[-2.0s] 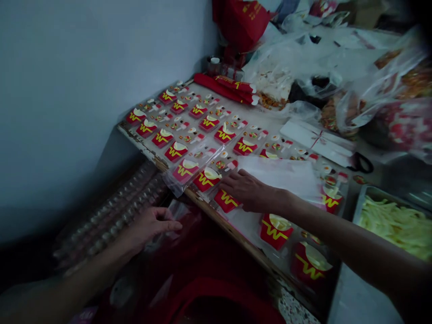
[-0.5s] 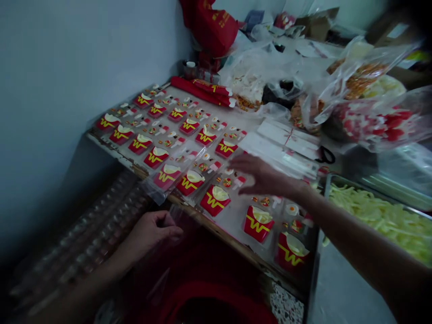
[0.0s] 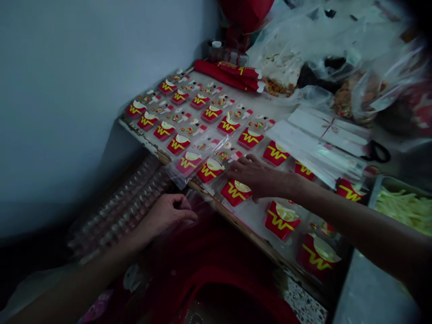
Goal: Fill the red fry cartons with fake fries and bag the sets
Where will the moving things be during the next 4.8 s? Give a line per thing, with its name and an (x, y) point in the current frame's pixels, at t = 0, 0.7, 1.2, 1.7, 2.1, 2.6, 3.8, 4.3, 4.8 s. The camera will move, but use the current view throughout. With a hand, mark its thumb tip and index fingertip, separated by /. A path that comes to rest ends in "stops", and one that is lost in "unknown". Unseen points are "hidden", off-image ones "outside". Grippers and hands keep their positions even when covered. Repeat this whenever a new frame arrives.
red fry carton set in clear tray: (240, 187) (230, 193) (266, 205) (272, 197) (279, 185) (255, 174) (256, 159) (268, 158) (243, 180)
clear plastic bag: (179, 225) (179, 223) (196, 212) (199, 201) (217, 178) (225, 173) (229, 173) (258, 156) (243, 180)
left hand: (198, 216)/(188, 214) (202, 215)/(196, 198) (228, 204)/(218, 199) (249, 179)/(233, 176) (265, 164)/(252, 159) (251, 154)/(260, 146) (243, 155)/(244, 153) (262, 166)/(264, 168) (325, 218)/(333, 202)
right hand: (251, 197)/(226, 179) (230, 208)/(220, 170) (272, 225)/(252, 187) (271, 213)/(264, 173) (281, 203)/(273, 163) (252, 189)/(260, 158) (254, 174)/(281, 127) (287, 176)/(279, 180) (299, 190)/(291, 195)

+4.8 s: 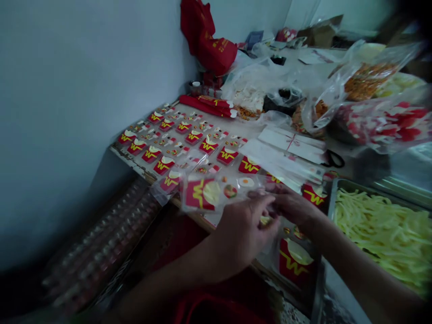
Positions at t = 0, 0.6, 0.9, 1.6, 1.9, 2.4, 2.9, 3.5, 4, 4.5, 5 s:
red fry carton set in clear tray: (217, 193) (214, 211) stops
red fry carton set in clear tray: (205, 169) (205, 169) (205, 169) (205, 169) (205, 169) (205, 169) (172, 166) (146, 161) (122, 171) (177, 186) (209, 191)
clear plastic bag: (217, 193) (213, 212) stops
clear plastic bag: hidden hidden hidden (239, 57) (116, 179) (125, 210) (132, 217) (116, 224) (132, 217) (151, 209) (187, 202)
left hand: (274, 217)/(277, 202) (224, 160)/(226, 157) (291, 166)/(294, 155) (209, 69)/(215, 62) (125, 138)/(125, 146) (134, 191)/(133, 193) (144, 200)/(134, 205) (137, 208)/(125, 210) (155, 197)/(155, 189) (179, 191)/(184, 187) (202, 184)/(205, 171)
right hand: (256, 196)/(255, 201) (259, 181)/(259, 188) (274, 224)/(268, 225) (229, 177)/(218, 176) (202, 187)/(189, 177) (203, 189)/(192, 177) (203, 194)/(188, 174) (195, 187)/(184, 157) (184, 195)/(179, 163) (211, 207)/(196, 176) (206, 202)/(220, 182)

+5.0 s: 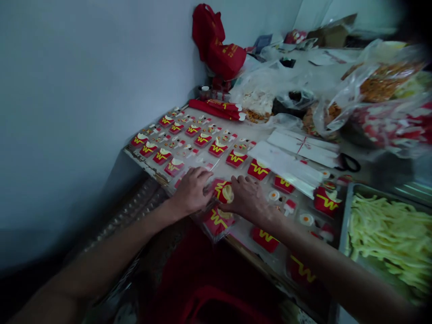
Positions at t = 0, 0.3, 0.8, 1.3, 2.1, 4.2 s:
red fry carton set in clear tray: (227, 193) (226, 191) (234, 193) (231, 183) (212, 191) (206, 190)
clear plastic bag: (199, 202) (201, 193) (206, 180) (221, 180) (212, 192) (206, 190)
left hand: (214, 186)/(217, 173) (215, 192)/(214, 186) (223, 187)/(224, 187) (227, 183)/(228, 182) (222, 211)/(216, 186) (236, 147)/(227, 151)
right hand: (217, 204)/(231, 184) (223, 214)/(233, 180) (228, 212)/(241, 181) (257, 199)/(250, 198) (231, 161)/(232, 164) (278, 236)/(254, 224)

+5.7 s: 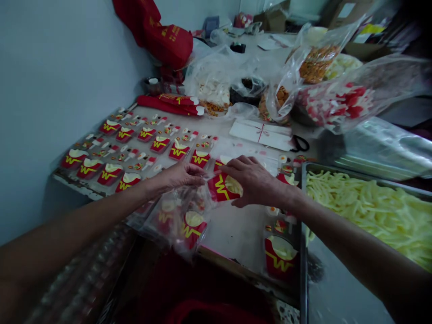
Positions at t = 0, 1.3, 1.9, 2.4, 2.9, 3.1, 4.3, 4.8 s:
red fry carton set in clear tray: (232, 185) (225, 195) (210, 194) (205, 233) (198, 218) stops
red fry carton set in clear tray: (281, 247) (281, 247) (281, 247) (281, 247) (281, 247) (278, 246) (267, 161) (270, 145)
clear plastic bag: (179, 205) (205, 182) (210, 193) (205, 232) (198, 218) stops
clear plastic bag: hidden hidden hidden hidden hidden (260, 161) (204, 154) (199, 155)
left hand: (208, 184)/(209, 178) (215, 192)/(216, 191) (250, 221)/(254, 226) (227, 231)/(225, 190) (257, 169)/(256, 156) (267, 152)/(264, 148) (216, 146)/(209, 144) (216, 140)/(212, 145)
right hand: (235, 202)/(220, 170) (219, 218)/(233, 182) (252, 217)/(249, 225) (225, 190)/(231, 194) (304, 182)/(298, 179) (293, 287)/(288, 270) (258, 184)/(267, 135) (254, 159)/(278, 115)

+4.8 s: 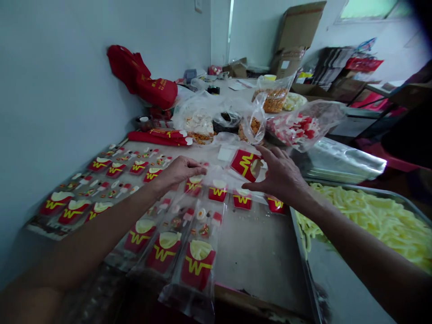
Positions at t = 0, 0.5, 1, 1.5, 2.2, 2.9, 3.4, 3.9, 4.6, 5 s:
red fry carton set in clear tray: (254, 167) (257, 163) (254, 161) (246, 174) (234, 192) (227, 188) (214, 185) (216, 180) (199, 194) (204, 267)
clear plastic bag: (196, 184) (197, 186) (198, 189) (197, 193) (193, 200) (201, 194) (200, 187) (201, 180) (201, 187) (207, 250)
right hand: (244, 182)/(255, 145) (246, 178)/(257, 144) (246, 177)/(254, 141) (236, 189)/(244, 157) (236, 209)/(222, 180) (218, 200)/(225, 170) (209, 193)/(219, 173) (225, 180)/(243, 156) (232, 195)/(232, 198) (226, 208)/(227, 205)

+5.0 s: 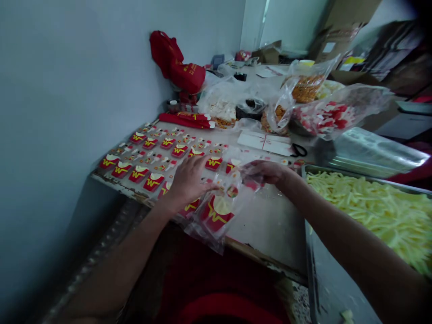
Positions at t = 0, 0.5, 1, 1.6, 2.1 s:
red fry carton set in clear tray: (223, 203) (219, 209) (224, 221) (238, 228) (199, 199)
clear plastic bag: (223, 203) (219, 209) (224, 221) (238, 228) (199, 199)
left hand: (222, 189)/(216, 164) (223, 206)/(211, 189) (226, 219)/(215, 198) (239, 235)/(228, 204) (197, 200)/(193, 189)
right hand: (243, 175)/(243, 175) (232, 197)/(228, 207) (225, 207)/(221, 203) (242, 224)/(239, 211) (200, 188)/(197, 187)

